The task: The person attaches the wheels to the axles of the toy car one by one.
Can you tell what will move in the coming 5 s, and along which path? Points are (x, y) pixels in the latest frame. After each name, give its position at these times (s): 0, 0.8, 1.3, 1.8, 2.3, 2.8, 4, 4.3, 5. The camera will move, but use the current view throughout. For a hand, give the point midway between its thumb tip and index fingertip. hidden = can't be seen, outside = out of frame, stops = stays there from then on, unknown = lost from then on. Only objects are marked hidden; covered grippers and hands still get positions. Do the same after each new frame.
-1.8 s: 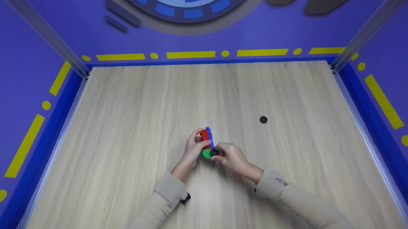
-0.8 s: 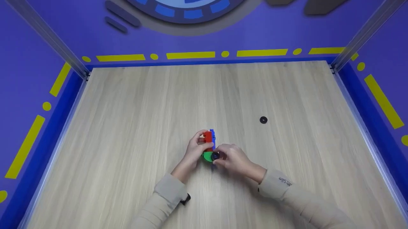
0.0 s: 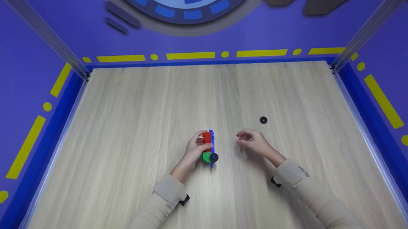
black toy wheel: (263, 120) (263, 120) (263, 120) (263, 120) (263, 120) (264, 119) (254, 127) (248, 130) (235, 134)
right hand: (240, 142) (248, 137) (257, 129) (264, 121) (265, 122) (265, 121) (254, 129) (248, 133) (236, 137)

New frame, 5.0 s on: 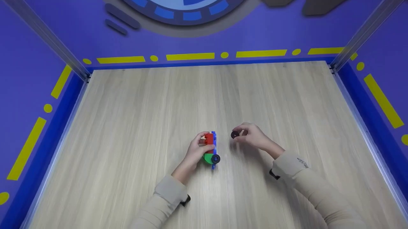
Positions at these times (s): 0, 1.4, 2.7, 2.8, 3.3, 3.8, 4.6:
black toy wheel: (235, 134) (223, 137) (218, 138) stops
right hand: (236, 138) (224, 140) (219, 142) stops

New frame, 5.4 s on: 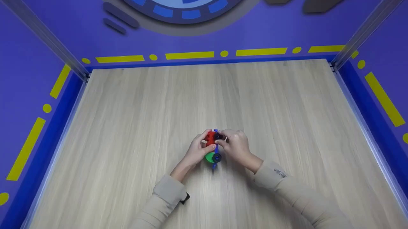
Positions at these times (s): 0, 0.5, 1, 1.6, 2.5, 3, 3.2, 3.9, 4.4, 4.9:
black toy wheel: (217, 157) (216, 158) (216, 160) (216, 163) (215, 165) (215, 165) (215, 166) (215, 166) (207, 163) (206, 162)
black toy wheel: (217, 136) (218, 137) (218, 139) (219, 142) (220, 145) (220, 145) (220, 145) (221, 146) (221, 149) (221, 153)
left hand: (216, 139) (216, 139) (216, 141) (217, 144) (217, 146) (218, 146) (218, 146) (219, 146) (216, 144) (219, 147)
right hand: (219, 139) (219, 139) (218, 142) (220, 145) (220, 147) (221, 148) stops

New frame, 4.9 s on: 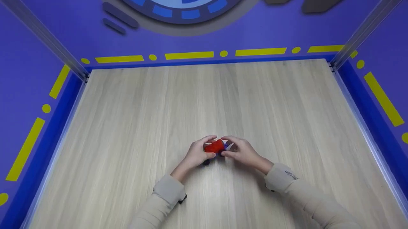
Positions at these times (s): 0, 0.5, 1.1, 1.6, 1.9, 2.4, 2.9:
red, green and blue toy block car: (212, 150) (213, 149) (215, 149) (218, 145) (220, 144) (226, 133) (234, 124)
left hand: (219, 147) (220, 150) (221, 150) (215, 145) (216, 145) (221, 134) (227, 125)
right hand: (223, 148) (223, 149) (226, 152) (232, 149) (233, 148) (239, 135) (247, 126)

